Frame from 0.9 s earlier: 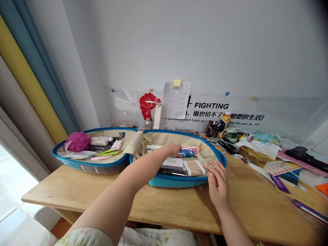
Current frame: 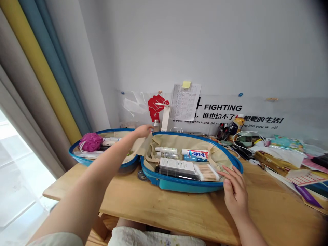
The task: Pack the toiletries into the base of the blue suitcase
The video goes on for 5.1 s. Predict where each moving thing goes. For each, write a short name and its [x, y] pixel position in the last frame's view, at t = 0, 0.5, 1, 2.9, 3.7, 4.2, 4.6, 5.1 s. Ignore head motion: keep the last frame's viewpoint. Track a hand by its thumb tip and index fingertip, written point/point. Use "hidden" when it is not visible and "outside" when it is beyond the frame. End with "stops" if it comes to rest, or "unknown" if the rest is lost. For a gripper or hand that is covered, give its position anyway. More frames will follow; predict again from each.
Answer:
small white bottle: hidden [117, 137] [134, 125] [128, 143] [167, 143] [168, 144] stops
left hand: [151, 130]/[153, 129] [119, 142]/[121, 139] [135, 127]/[135, 123] [131, 150]/[130, 147] [166, 146]/[166, 142] [165, 146]/[170, 143] [165, 147]/[169, 147] [123, 141]/[124, 135]

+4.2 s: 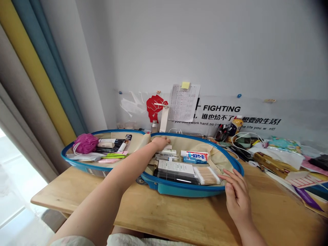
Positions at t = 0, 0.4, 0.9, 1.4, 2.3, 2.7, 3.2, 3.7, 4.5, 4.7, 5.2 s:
cream cosmetic tube: [106, 145] [106, 145] [105, 144] [105, 142] [168, 153] stops
slim white and pink tube: [122, 148] [122, 148] [122, 148] [122, 148] [122, 148] [122, 148] hidden hidden [165, 151] [166, 151] [165, 156]
left hand: [164, 147]/[169, 144] [164, 148]/[168, 149] [120, 142]/[122, 136] [109, 143]/[111, 140] [164, 155]/[165, 151] [166, 152]/[167, 151] [140, 132]/[138, 130] unknown

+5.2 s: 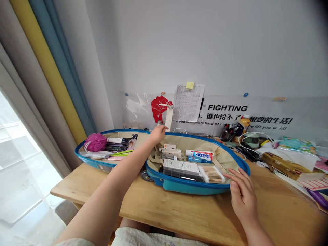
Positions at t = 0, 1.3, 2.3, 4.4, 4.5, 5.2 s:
white squeeze tube: [115, 140] [167, 135] [171, 147] stops
left hand: [163, 131]/[166, 130] [162, 138]/[163, 134] [165, 148]/[172, 145] unknown

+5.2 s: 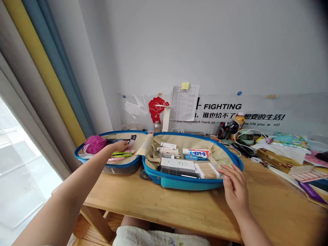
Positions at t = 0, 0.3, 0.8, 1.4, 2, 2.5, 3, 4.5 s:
tiny white tube: [128, 145] [155, 132] [185, 150] [182, 152] stops
left hand: [133, 146]/[127, 147] [156, 133]/[153, 137] [186, 153]/[184, 154] [180, 154]/[180, 153] [185, 158]/[181, 158] [182, 150]/[182, 151] [182, 155]/[184, 156] [180, 155]/[183, 153]

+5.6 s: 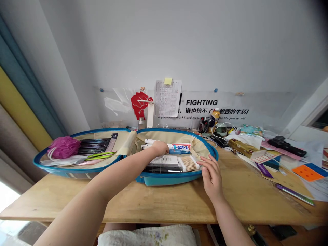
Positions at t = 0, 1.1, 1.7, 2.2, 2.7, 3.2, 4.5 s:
green razor in pink packet: [98, 154] [98, 154] [98, 154] [98, 154] [100, 154] [106, 138] [154, 160]
left hand: [165, 153]/[167, 155] [161, 153]/[169, 152] [161, 154]/[170, 154] [153, 135]/[157, 136] [93, 157]/[103, 153] [110, 142]/[109, 142] [145, 142]/[146, 140]

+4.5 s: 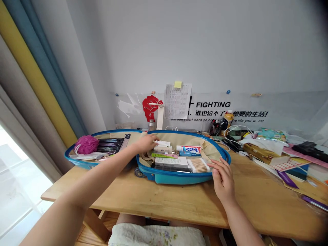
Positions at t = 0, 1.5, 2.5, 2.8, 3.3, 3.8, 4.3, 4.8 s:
green razor in pink packet: hidden [116, 154] [171, 158] [170, 158] stops
green razor in pink packet: [109, 158] [109, 158] [109, 158] [109, 158] [109, 158] [113, 157] [114, 156] [142, 136]
left hand: [156, 143]/[157, 141] [112, 157]/[117, 155] [168, 159]/[171, 154] [166, 162]/[170, 156] [164, 152]/[164, 148] [113, 156]/[119, 154] [119, 155]/[118, 154] [146, 137]/[148, 134]

